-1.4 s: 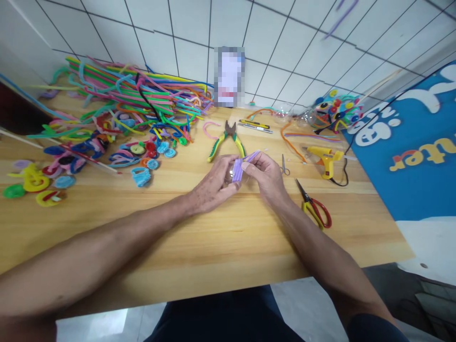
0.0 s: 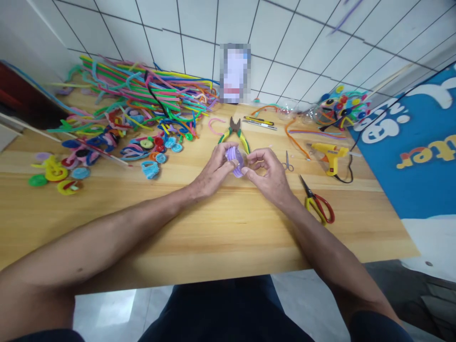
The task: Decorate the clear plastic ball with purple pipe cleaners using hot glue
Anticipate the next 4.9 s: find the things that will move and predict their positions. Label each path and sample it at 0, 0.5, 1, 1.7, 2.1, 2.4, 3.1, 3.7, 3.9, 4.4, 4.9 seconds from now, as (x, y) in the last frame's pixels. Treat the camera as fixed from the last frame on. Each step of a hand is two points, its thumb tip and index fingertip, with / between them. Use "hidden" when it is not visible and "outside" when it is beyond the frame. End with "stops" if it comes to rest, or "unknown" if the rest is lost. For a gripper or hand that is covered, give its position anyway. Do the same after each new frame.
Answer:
clear plastic ball with purple pipe cleaners: (236, 161) (236, 163) (237, 160) (237, 162) (239, 163) (241, 167) (241, 170) stops
left hand: (235, 162)/(236, 147) (238, 166)/(239, 149) (231, 155)/(234, 144) (234, 157)/(234, 147) (241, 169)/(240, 149) (244, 180)/(250, 159) (244, 181)/(251, 159) stops
right hand: (243, 169)/(247, 161) (242, 174)/(247, 164) (243, 172)/(249, 161) (242, 170)/(251, 161) (247, 166)/(252, 160) (247, 167)/(249, 161) (245, 174)/(245, 169) (246, 175)/(242, 166) (246, 174)/(242, 166) (245, 175)/(243, 166) (255, 168)/(257, 175)

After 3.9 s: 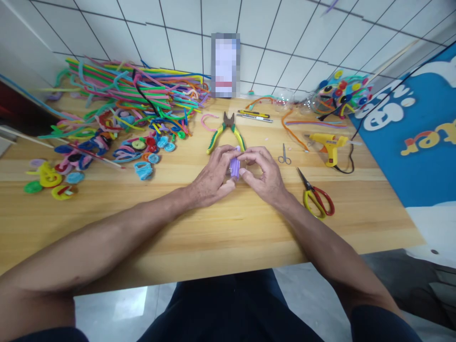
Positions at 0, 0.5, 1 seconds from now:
right hand: (240, 170)/(236, 162) (239, 171)/(237, 162) (248, 163)/(252, 171)

